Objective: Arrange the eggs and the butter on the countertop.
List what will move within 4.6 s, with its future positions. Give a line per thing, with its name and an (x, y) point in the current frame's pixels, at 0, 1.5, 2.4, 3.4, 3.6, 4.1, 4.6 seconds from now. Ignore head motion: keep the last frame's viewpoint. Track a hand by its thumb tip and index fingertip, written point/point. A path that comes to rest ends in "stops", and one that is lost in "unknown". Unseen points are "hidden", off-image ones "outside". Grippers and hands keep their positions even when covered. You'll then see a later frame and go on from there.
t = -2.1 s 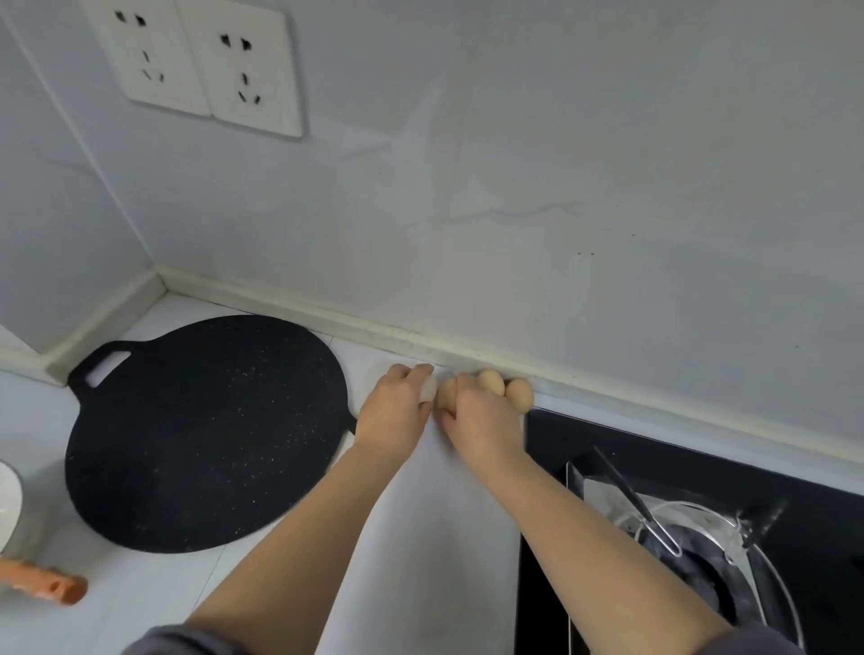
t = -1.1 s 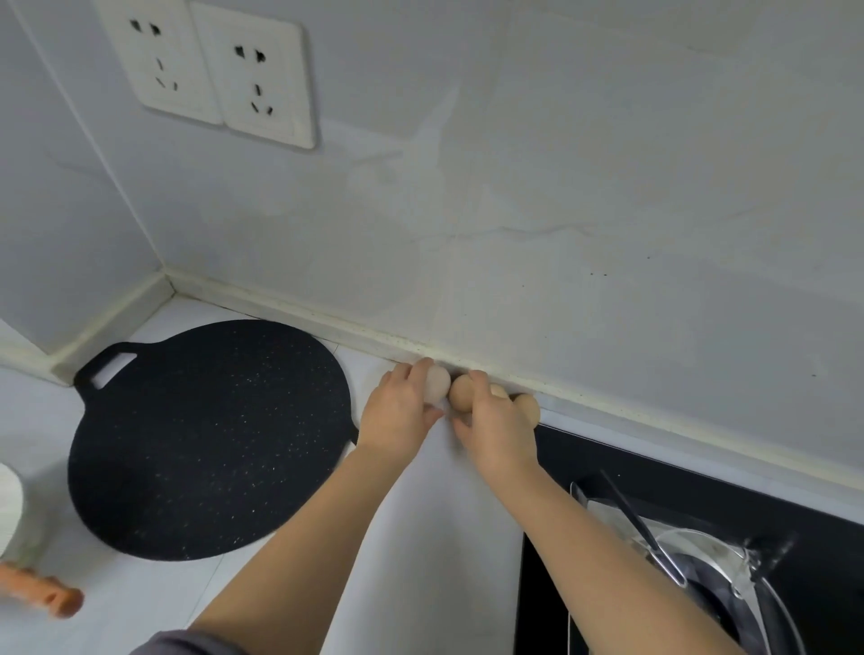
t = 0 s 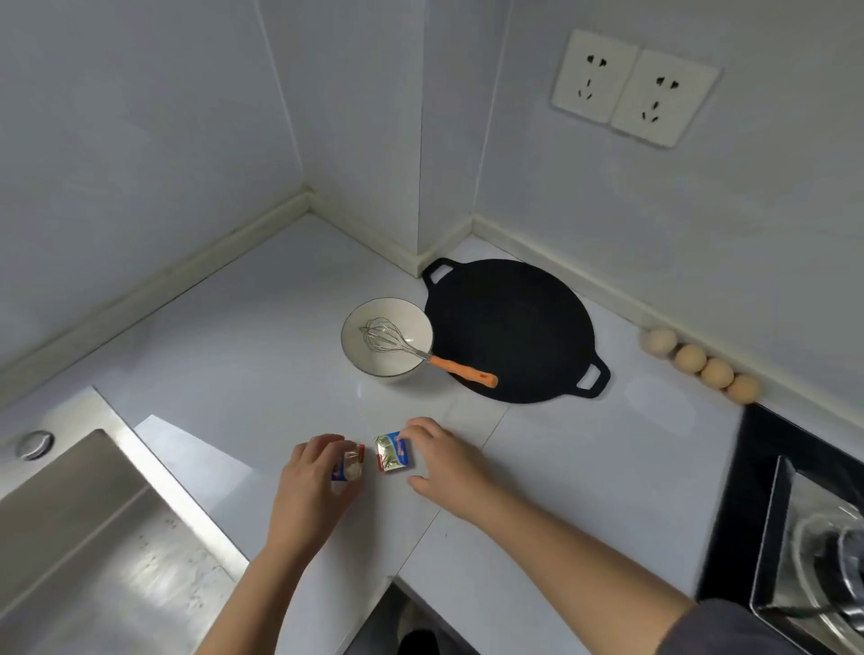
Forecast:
pale egg: (659, 342) (659, 342) (670, 341) (678, 340) (677, 340) (677, 340) (668, 338)
blue and gold butter packet: (347, 463) (674, 402) hidden hidden (673, 393) (666, 392) (665, 390)
blue and gold butter packet: (393, 451) (703, 420) (700, 413) (700, 413) (700, 413) (704, 411) (715, 412)
left hand: (358, 480)/(358, 452) (665, 413)/(669, 399) (683, 372)/(687, 335) (679, 372)/(694, 330) (671, 374)/(678, 332) (643, 417)/(657, 397) (656, 347)/(671, 325)
right hand: (410, 472)/(402, 431) (692, 429)/(702, 414) (719, 400)/(732, 364) (717, 404)/(732, 364) (712, 420)/(718, 381) (705, 425)/(701, 406) (715, 420)/(715, 410)

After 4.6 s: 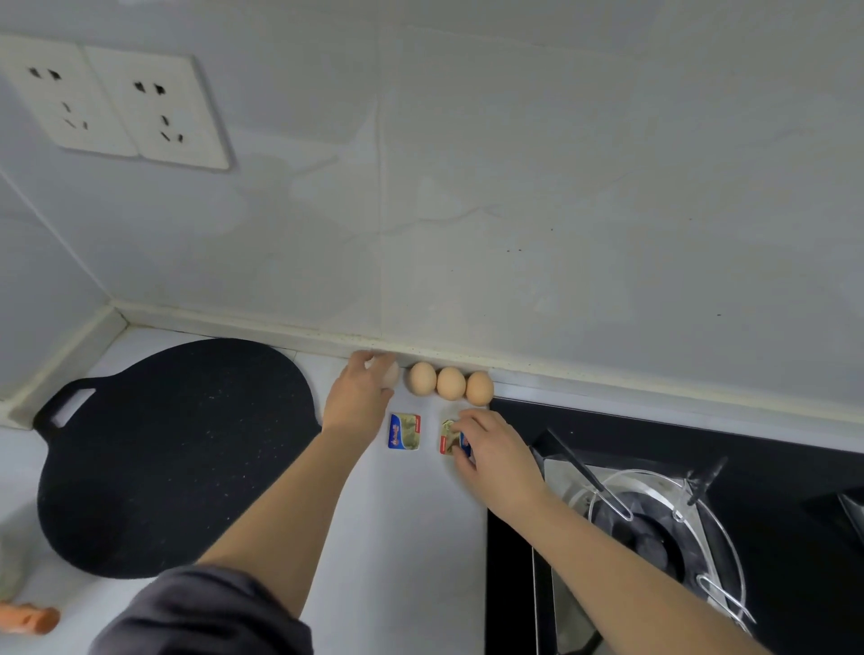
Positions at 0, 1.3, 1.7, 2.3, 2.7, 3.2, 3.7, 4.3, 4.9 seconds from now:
white bowl: outside outside outside outside (45, 527) (113, 524) (318, 513) (403, 546) (399, 575)
wire whisk with orange handle: (13, 617) (13, 617) (13, 617) outside outside (3, 614) (346, 586) (471, 594) (471, 624)
left hand: (381, 384)/(389, 351) (397, 389)/(386, 345) (356, 439)/(337, 391) outside outside outside (198, 625)/(237, 584) (332, 639)/(354, 592) outside/(354, 629)
right hand: (457, 445)/(455, 432) (457, 441)/(453, 426) (420, 458)/(413, 435) outside/(82, 573) outside/(18, 585) (104, 571)/(103, 557) (420, 554)/(417, 552) (539, 573)/(532, 583) (541, 596)/(533, 600)

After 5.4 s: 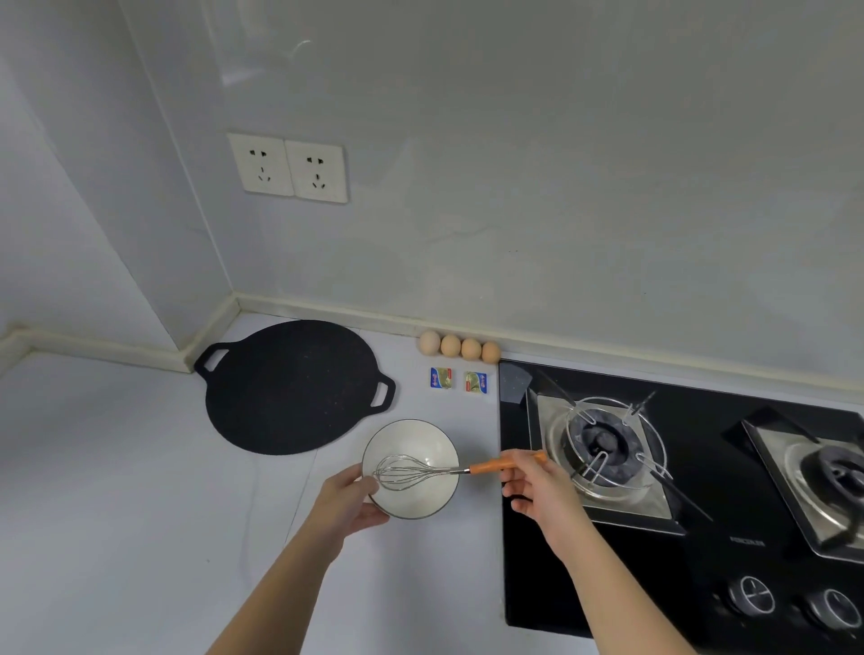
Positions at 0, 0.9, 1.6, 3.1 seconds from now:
white bowl: (410, 469) (427, 470) (450, 471) (461, 456)
wire whisk with orange handle: (463, 470) (474, 472) (496, 469) (502, 469)
left hand: (372, 490)/(387, 474) (390, 493)/(404, 475) (410, 472)/(410, 473) (230, 438)/(234, 433)
right hand: (507, 454)/(499, 458) (502, 461)/(496, 463) (501, 472)/(499, 480) (352, 389)/(364, 396)

